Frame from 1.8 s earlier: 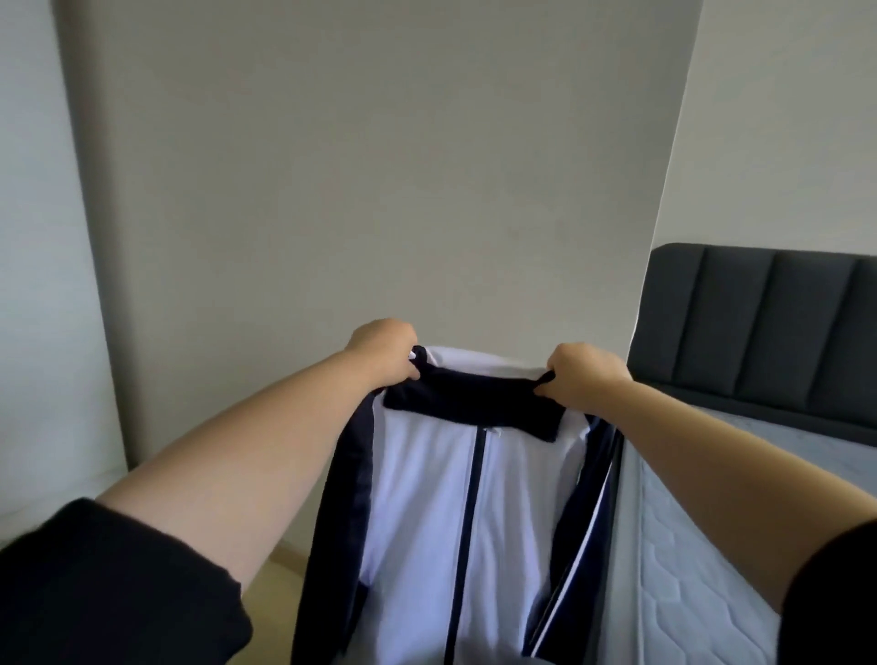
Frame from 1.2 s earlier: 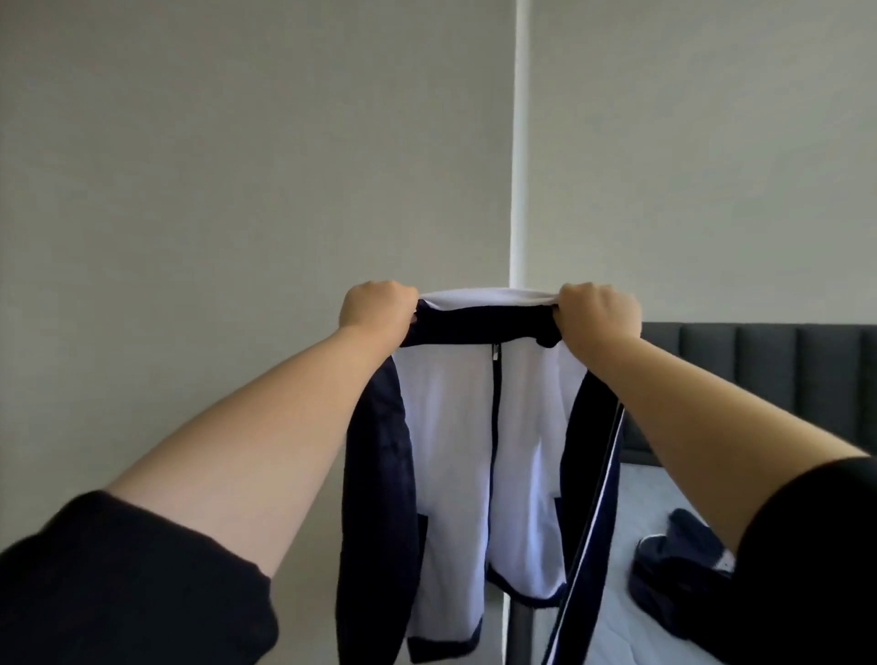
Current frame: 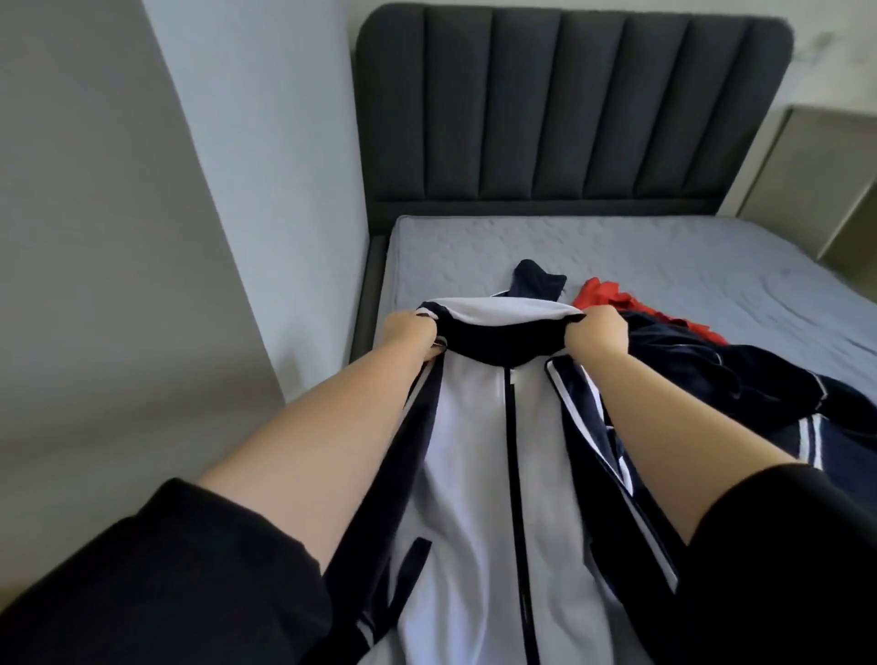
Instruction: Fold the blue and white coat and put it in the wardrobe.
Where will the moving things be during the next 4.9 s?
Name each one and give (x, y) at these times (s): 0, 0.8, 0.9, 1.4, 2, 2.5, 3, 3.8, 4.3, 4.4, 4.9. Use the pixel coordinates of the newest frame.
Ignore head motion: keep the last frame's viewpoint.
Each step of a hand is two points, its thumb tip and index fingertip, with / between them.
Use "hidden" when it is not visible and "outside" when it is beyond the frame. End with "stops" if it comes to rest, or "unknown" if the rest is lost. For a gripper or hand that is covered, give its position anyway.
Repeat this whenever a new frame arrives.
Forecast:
navy and white zip-up jacket: (510, 500) (498, 544) (494, 542) (480, 539) (483, 556) (492, 582) (503, 576) (510, 570) (508, 577) (509, 576) (499, 565)
left hand: (436, 332)/(433, 329) (442, 512)/(439, 474) (434, 511)/(432, 472) (364, 542)/(363, 516) (357, 594)/(360, 605) outside outside outside outside/(473, 621) outside/(456, 605) (386, 614)/(375, 584)
right hand: (579, 327)/(583, 329) (490, 534)/(505, 496) (490, 534)/(505, 497) (489, 525)/(506, 490) (486, 622)/(488, 592) outside/(535, 643) (775, 605)/(774, 565) outside outside/(624, 646) outside/(643, 664) (457, 584)/(475, 541)

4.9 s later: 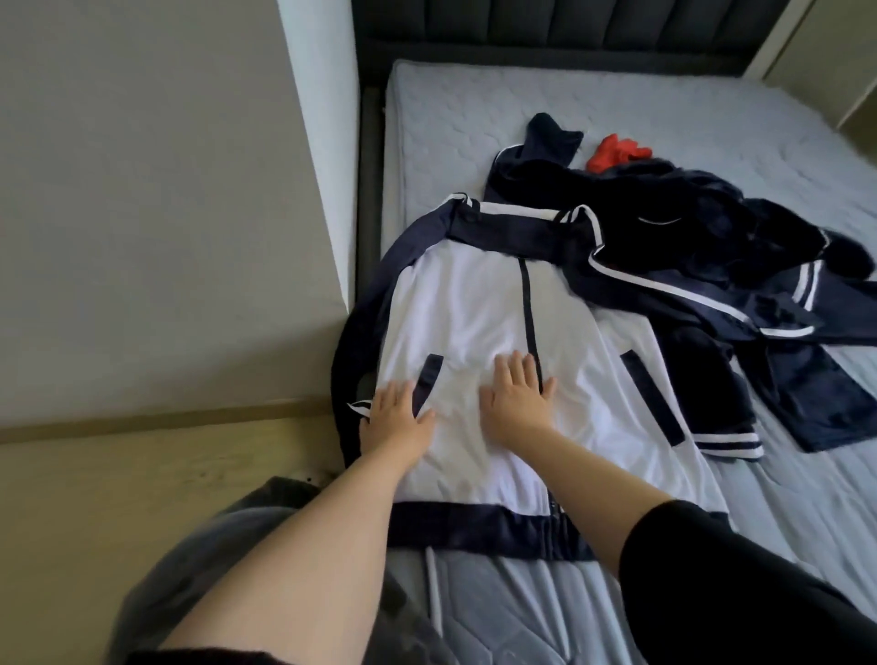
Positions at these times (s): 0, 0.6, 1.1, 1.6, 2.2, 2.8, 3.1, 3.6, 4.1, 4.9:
left hand: (428, 406)/(412, 389) (356, 364)/(340, 352) (374, 357)/(363, 366) (335, 377)/(336, 384) (429, 358)/(444, 353) (365, 384)/(380, 389) (351, 364)/(354, 365) (464, 395)/(481, 398) (481, 356)/(496, 354) (539, 378)/(550, 381)
right hand: (490, 384)/(503, 353) (451, 363)/(483, 339) (450, 364)/(481, 339) (450, 362)/(481, 339) (528, 338)/(508, 346) (472, 395)/(467, 385) (477, 391)/(472, 390) (551, 330)/(544, 355) (529, 374)/(526, 379) (621, 431)/(617, 446)

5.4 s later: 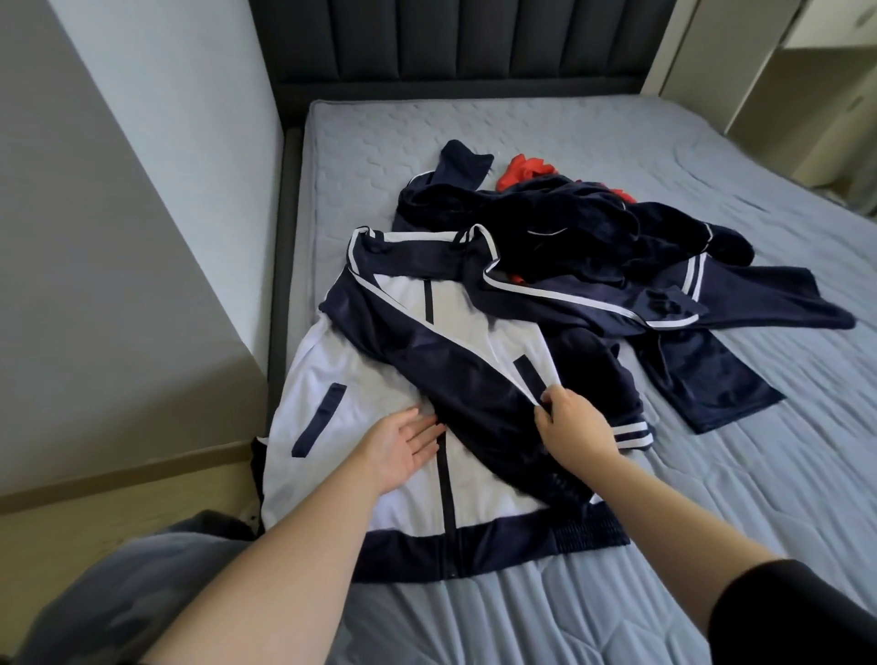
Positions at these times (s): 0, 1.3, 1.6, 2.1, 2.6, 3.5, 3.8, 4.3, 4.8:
navy and white zip-up jacket: (438, 394) (436, 371) (438, 375) (437, 373) (438, 382) (444, 393) (433, 396) (436, 397) (425, 397)
left hand: (420, 412)/(430, 408) (303, 316)/(315, 320) (313, 330)/(313, 314) (299, 324)/(309, 325) (351, 356)/(347, 362) (458, 452)/(457, 409) (421, 409)/(431, 407) (368, 437)/(359, 451) (319, 441)/(310, 461)
right hand: (536, 403)/(545, 405) (413, 313)/(422, 321) (423, 336)/(433, 339) (400, 263)/(408, 275) (431, 347)/(448, 360) (553, 464)/(571, 477) (481, 409)/(499, 421) (451, 423)/(453, 442) (398, 451)/(413, 441)

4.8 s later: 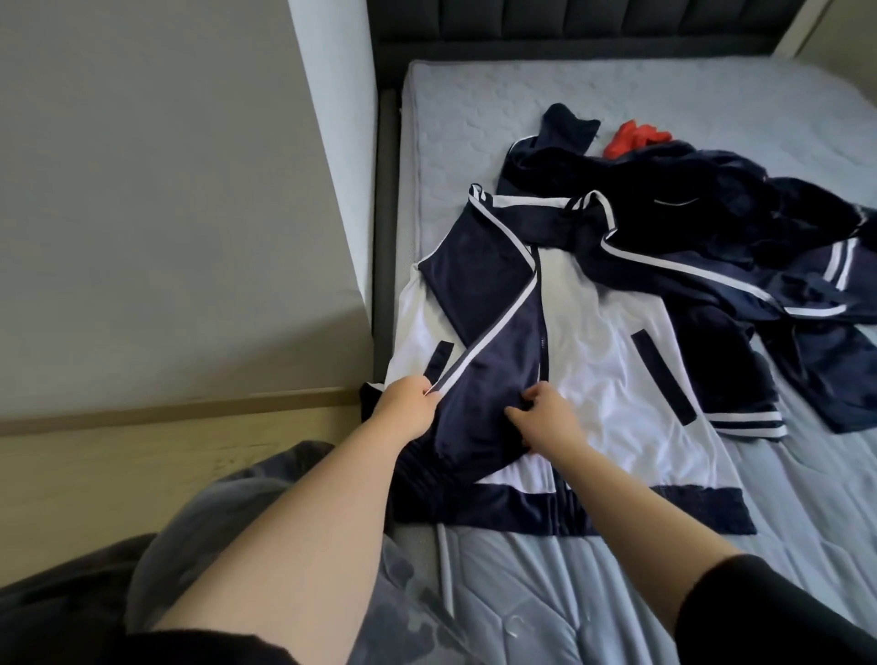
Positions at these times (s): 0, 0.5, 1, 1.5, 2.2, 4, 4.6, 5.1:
left hand: (434, 389)/(426, 406) (462, 396)/(462, 364) (517, 377)/(511, 344) (546, 363)/(545, 330) (523, 333)/(529, 333) (512, 334)/(520, 331) (514, 332)/(525, 327) (539, 315)/(545, 316)
right hand: (508, 409)/(522, 402) (511, 399)/(523, 362) (554, 383)/(552, 362) (683, 299)/(702, 261) (628, 322)/(612, 316) (645, 282)/(642, 281) (642, 267)/(632, 260) (653, 252)/(657, 260)

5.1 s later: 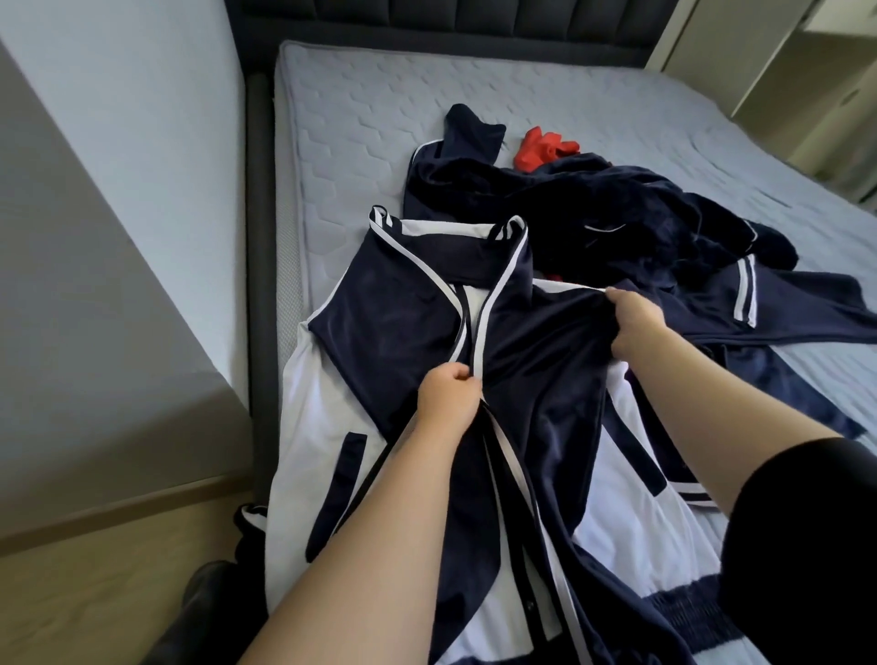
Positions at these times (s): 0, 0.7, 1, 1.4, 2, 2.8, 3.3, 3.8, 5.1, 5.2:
navy and white zip-up jacket: (484, 432) (471, 441) (464, 439) (474, 426) (498, 455) (492, 474) (497, 466) (489, 465) (493, 443) (493, 439)
left hand: (474, 378)/(481, 378) (533, 256)/(518, 246) (468, 247)/(461, 250) (503, 321)/(503, 286) (489, 497)/(510, 509) (518, 576)/(539, 600) (436, 605)/(401, 578) (459, 534)/(474, 480) (484, 471)/(487, 402) (500, 452)/(498, 394)
right hand: (592, 289)/(594, 295) (590, 326)/(573, 332) (596, 332)/(575, 342) (582, 324)/(579, 331) (614, 497)/(614, 522) (543, 502)/(534, 514) (577, 542)/(567, 496) (618, 466)/(602, 493) (586, 459)/(599, 502) (588, 469)/(614, 521)

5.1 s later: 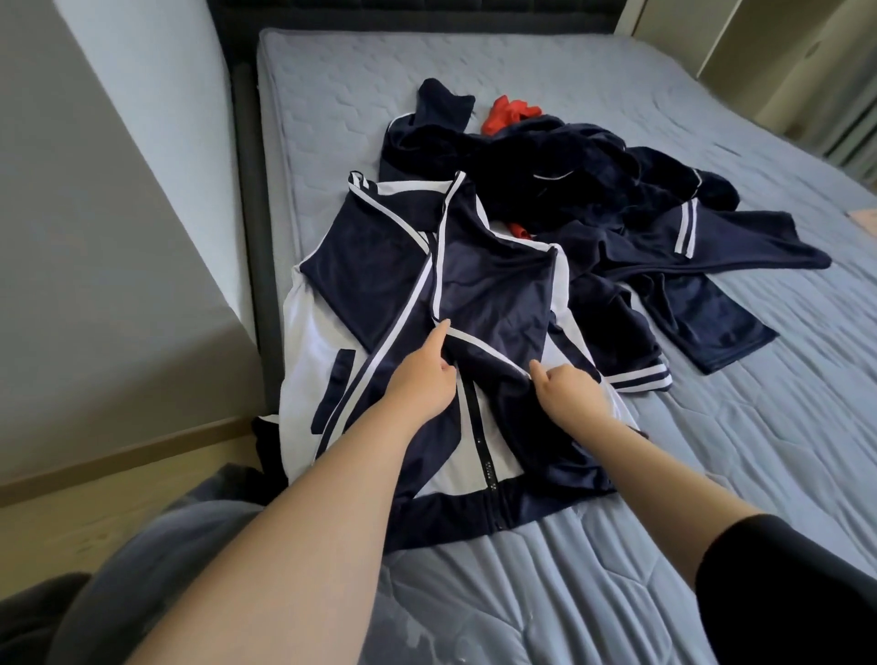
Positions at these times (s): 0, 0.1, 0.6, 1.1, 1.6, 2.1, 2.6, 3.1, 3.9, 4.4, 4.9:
left hand: (445, 364)/(447, 314) (458, 351)/(456, 309) (485, 356)/(491, 338) (460, 344)/(459, 341) (477, 353)/(472, 365) (468, 371)/(468, 365) (466, 367)/(457, 325) (475, 372)/(472, 354) (474, 383)/(478, 353) (423, 383)/(413, 346) (399, 398)/(380, 360)
right hand: (533, 361)/(546, 396) (535, 368)/(555, 405) (530, 376)/(560, 396) (543, 375)/(564, 398) (533, 367)/(538, 355) (529, 403)/(539, 363) (507, 387)/(522, 347) (520, 389)/(530, 349) (535, 380)/(547, 347) (491, 385)/(495, 345) (502, 395)/(518, 363)

